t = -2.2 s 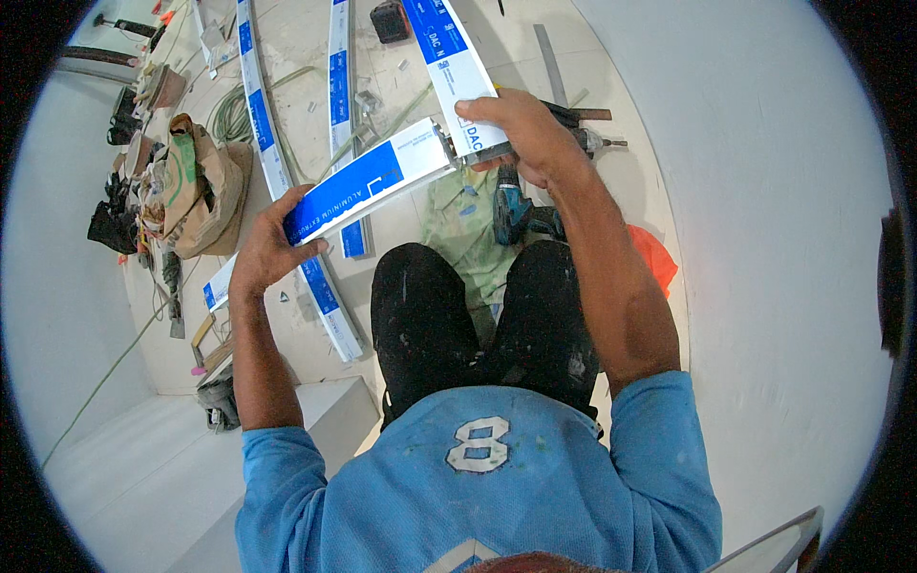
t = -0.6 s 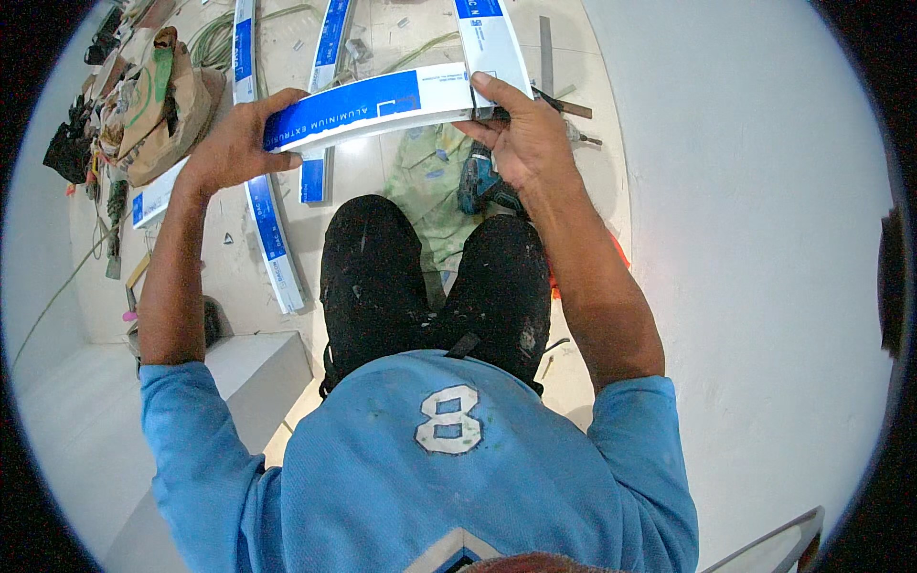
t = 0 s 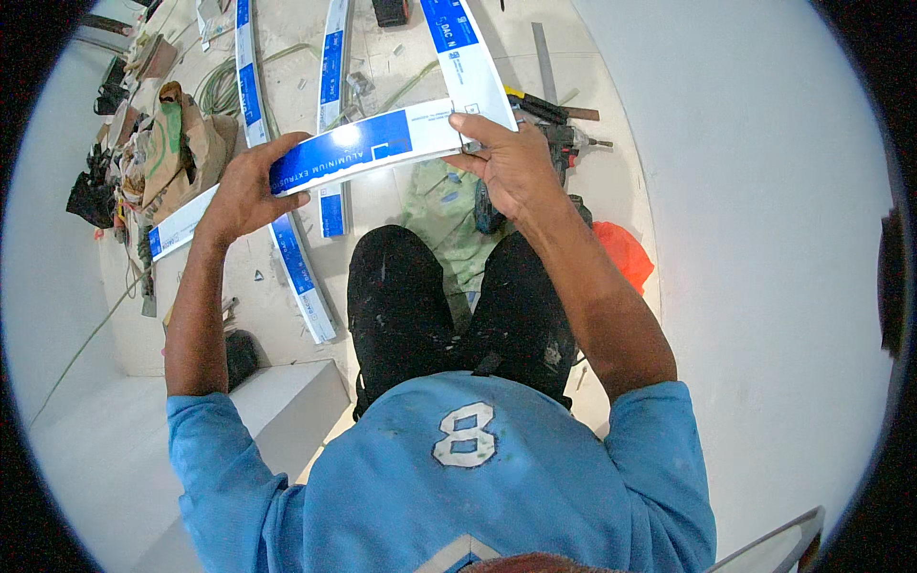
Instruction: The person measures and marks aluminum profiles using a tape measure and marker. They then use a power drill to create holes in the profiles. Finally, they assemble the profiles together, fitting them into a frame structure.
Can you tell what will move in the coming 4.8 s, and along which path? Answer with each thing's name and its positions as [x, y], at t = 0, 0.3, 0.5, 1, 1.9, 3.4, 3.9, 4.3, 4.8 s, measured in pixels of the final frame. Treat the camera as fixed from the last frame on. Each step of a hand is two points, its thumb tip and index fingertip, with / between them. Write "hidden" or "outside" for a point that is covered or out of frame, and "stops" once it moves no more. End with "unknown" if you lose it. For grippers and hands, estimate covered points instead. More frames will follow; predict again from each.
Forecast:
short white aluminum profile with blue labels: [287, 172] [296, 177] [297, 176] [302, 177] [308, 182] [320, 182] stops
long white aluminum profile with blue labels: [446, 20] [446, 19] [444, 15] [451, 25] [446, 23] [442, 26] [436, 33] stops
left hand: [300, 202]/[308, 140] [302, 212]/[311, 151] [301, 212]/[313, 152] [306, 210]/[317, 151] [316, 212]/[321, 156] [332, 214]/[329, 160] [331, 211]/[330, 157] stops
right hand: [457, 116]/[460, 108] [450, 120]/[457, 109] [449, 122]/[454, 112] [451, 123]/[458, 114] [443, 139]/[450, 136] [455, 147]/[465, 136] [460, 143]/[464, 136] [464, 141]/[467, 138] [466, 138]/[469, 136]

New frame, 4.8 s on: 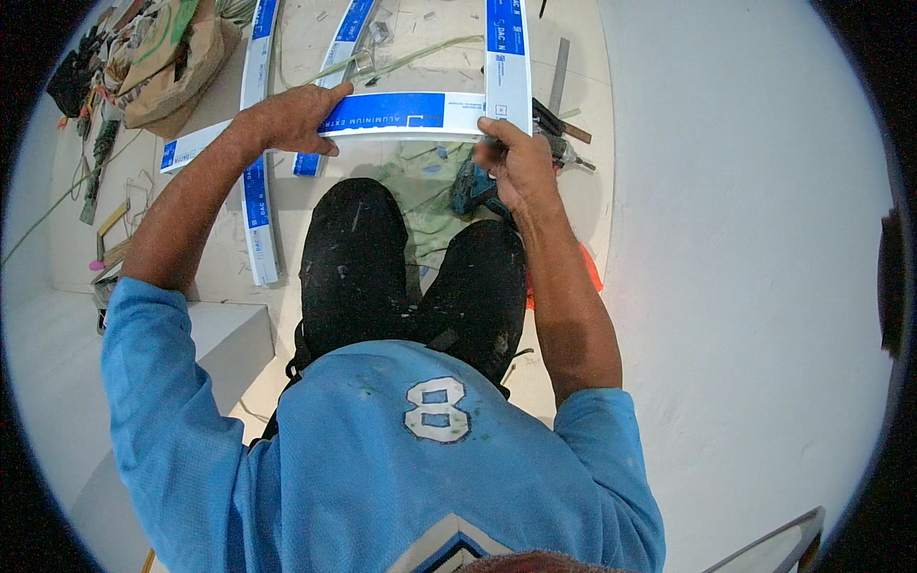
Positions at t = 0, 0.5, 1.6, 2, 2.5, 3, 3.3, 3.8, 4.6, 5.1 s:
short white aluminum profile with blue labels: [318, 117] [315, 118] [278, 77] [308, 58] outside [187, 44] [256, 107] [304, 156] [338, 170] [341, 163]
long white aluminum profile with blue labels: [504, 20] [506, 28] outside outside [577, 49] stops
left hand: [327, 150]/[343, 92] [327, 149]/[343, 91] [277, 132]/[303, 51] [301, 132]/[325, 26] [290, 84]/outside unknown
right hand: [484, 122]/[484, 120] [485, 123]/[483, 125] [469, 147]/[469, 149] [474, 146]/[470, 145] [492, 163]/[483, 162] [450, 251]/[488, 168] [488, 278]/[538, 228] [477, 330]/[543, 297] [473, 337]/[535, 313] [467, 335]/[527, 318]

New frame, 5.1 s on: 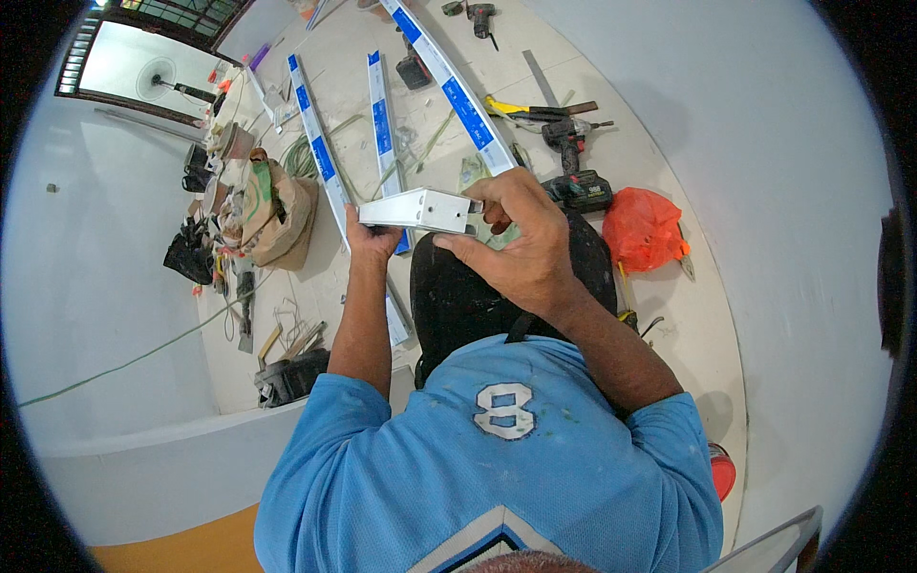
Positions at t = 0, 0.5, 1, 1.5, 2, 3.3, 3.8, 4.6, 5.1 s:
short white aluminum profile with blue labels: [387, 211] [398, 209] [399, 217] [405, 229] [424, 242] [394, 179] [389, 159] [418, 139] [353, 146]
long white aluminum profile with blue labels: [440, 69] [440, 69] [440, 69] [440, 69] [440, 69] [440, 69] [440, 69] [441, 102] [400, 63]
left hand: [347, 203]/[376, 194] [347, 212]/[373, 200] [348, 224]/[376, 209] [352, 236]/[378, 222] [363, 245]/[382, 238] [399, 181]/[437, 178] [426, 175]/[448, 179] [461, 160]/[448, 161] [401, 125]/[402, 135]
right hand: [449, 242]/[474, 204] [481, 225]/[484, 191] [518, 200]/[519, 168] [532, 204]/[540, 168] [562, 240]/[568, 210] [464, 245]/[481, 212] [461, 242]/[470, 224] [499, 153]/[512, 157] [464, 101]/[474, 117]

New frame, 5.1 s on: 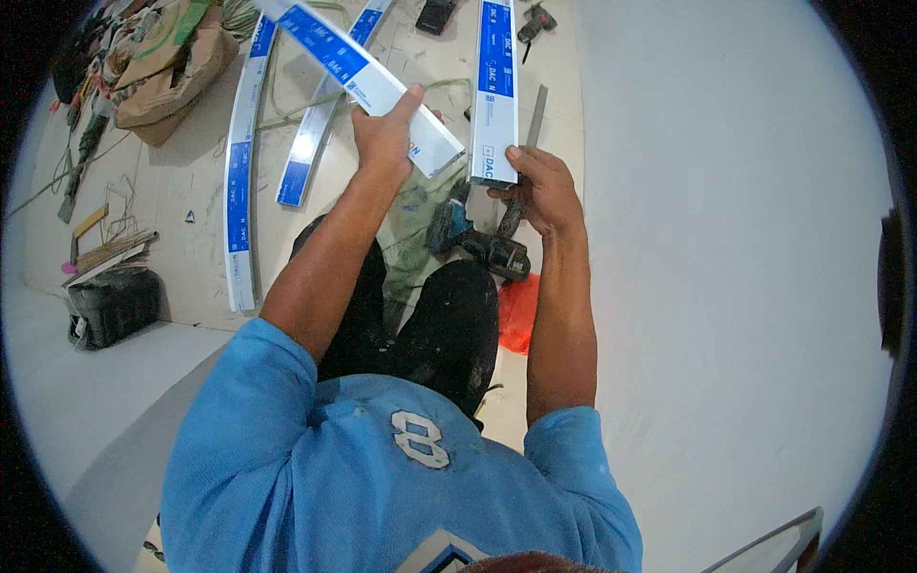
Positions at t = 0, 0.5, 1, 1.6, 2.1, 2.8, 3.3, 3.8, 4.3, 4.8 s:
short white aluminum profile with blue labels: [344, 63] [307, 81] [292, 85] [271, 103] [269, 104] [265, 103] [264, 108] [269, 105] [269, 103] [260, 100]
long white aluminum profile with blue labels: [496, 40] [513, 35] [526, 48] [522, 47] [518, 49] [515, 51] [511, 31] [511, 15] [503, 20] [495, 46]
left hand: [420, 92]/[404, 96] [373, 81]/[360, 83] [374, 79]/[341, 83] [404, 96]/[365, 80] [391, 86]/[381, 74] [388, 86]/[378, 76] [390, 89]/[381, 80] [402, 91]/[384, 80] [403, 92]/[380, 82] [387, 84]/[376, 78]
right hand: [513, 146]/[496, 154] [520, 127]/[497, 136] [514, 125]/[495, 128] [511, 110]/[494, 111] [498, 113]/[484, 116] [502, 109]/[488, 115] [506, 109]/[491, 116] [529, 127]/[514, 127] [523, 121]/[507, 123] [508, 115]/[498, 115]

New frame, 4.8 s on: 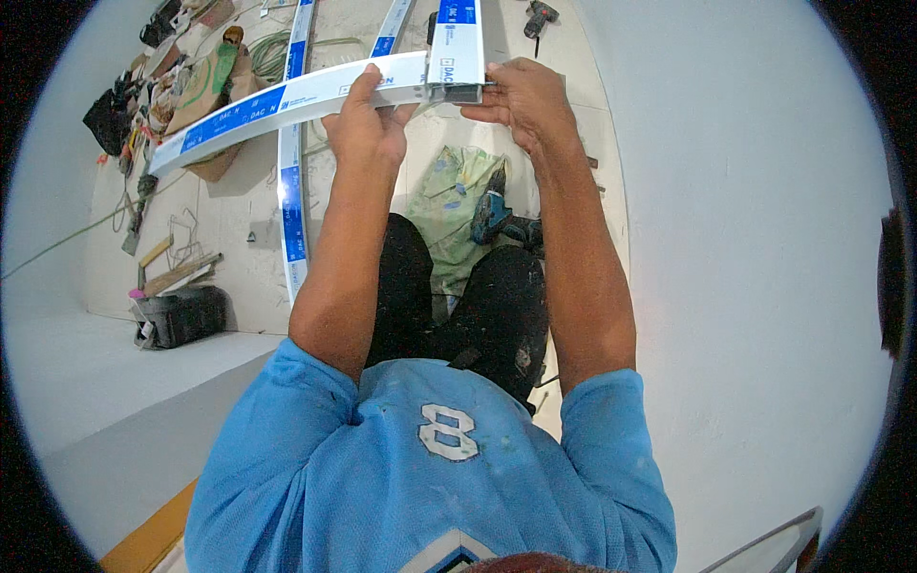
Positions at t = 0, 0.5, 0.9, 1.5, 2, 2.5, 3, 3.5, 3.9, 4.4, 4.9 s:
short white aluminum profile with blue labels: [269, 107] [273, 108] [269, 108] [282, 135] [345, 203] [400, 238] [425, 286] [419, 294] [406, 294] [379, 288] [409, 285]
long white aluminum profile with blue labels: [458, 14] [455, 17] [455, 14] [472, 36] [480, 73] [484, 63] stops
yellow and black tape measure: hidden hidden hidden hidden hidden hidden [549, 388] [531, 366] [595, 395] [541, 362] [573, 363]
left hand: [371, 70]/[367, 72] [367, 72]/[364, 73] [367, 72]/[365, 74] [340, 115]/[348, 111] [393, 201]/[411, 198] [468, 269]/[476, 271] [456, 334]/[488, 279] [466, 347]/[486, 291] [511, 329]/[516, 300] [453, 238]/[453, 231] [276, 211]/[269, 215]
right hand: [489, 66]/[485, 73] [484, 62]/[475, 72] [483, 59]/[473, 72] [494, 120]/[489, 132] [509, 160]/[500, 178] [504, 264]/[511, 256] [549, 326]/[538, 324] [521, 367]/[548, 357] [592, 381]/[595, 362] [529, 345]/[529, 324] [548, 328]/[556, 339]

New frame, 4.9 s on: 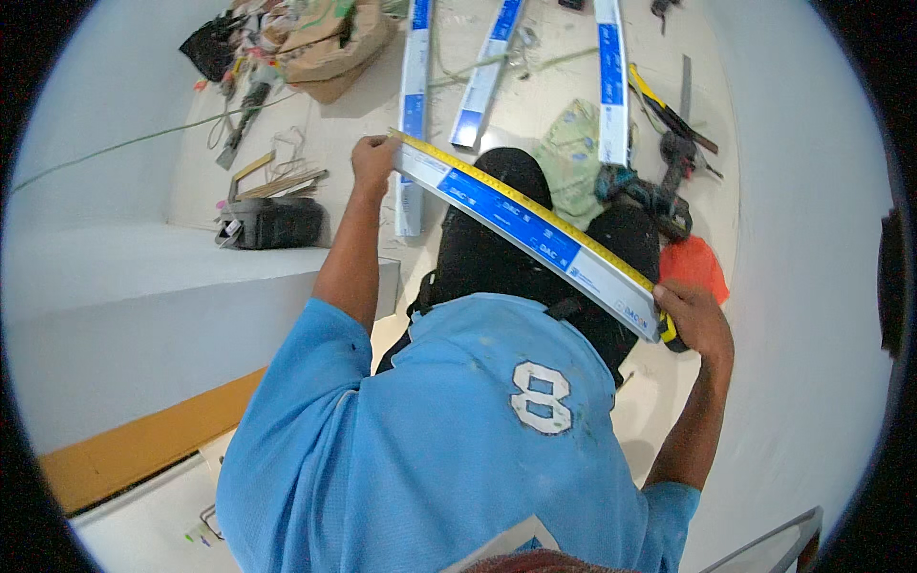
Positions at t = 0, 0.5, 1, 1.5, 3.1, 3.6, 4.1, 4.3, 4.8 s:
short white aluminum profile with blue labels: [519, 229] [538, 236] [538, 236] [538, 236] [538, 236] [538, 236] [538, 236] [538, 236] [540, 229]
yellow and black tape measure: [672, 329] [692, 351] [581, 315] [496, 260] [494, 273] [536, 235] [530, 218] [535, 217] [521, 204]
black marker with white end: [663, 26] [663, 26] [663, 26] [663, 26] hidden [730, 315] [710, 301] [719, 301] [697, 309]
left hand: [394, 136]/[385, 139] [439, 110]/[438, 104] [622, 201]/[621, 239] [590, 243]/[556, 268] [588, 244]/[577, 260] [617, 269]/[590, 269] [612, 260]/[582, 253] [614, 258]/[584, 252] [602, 241]/[571, 236]
right hand: [656, 289]/[659, 305] [680, 301]/[668, 321] [610, 292]/[595, 289] [688, 274]/[691, 260] [715, 92]/[713, 97] [682, 305]/[675, 317] [662, 298]/[659, 314] [661, 301]/[662, 303] [637, 326]/[655, 293]

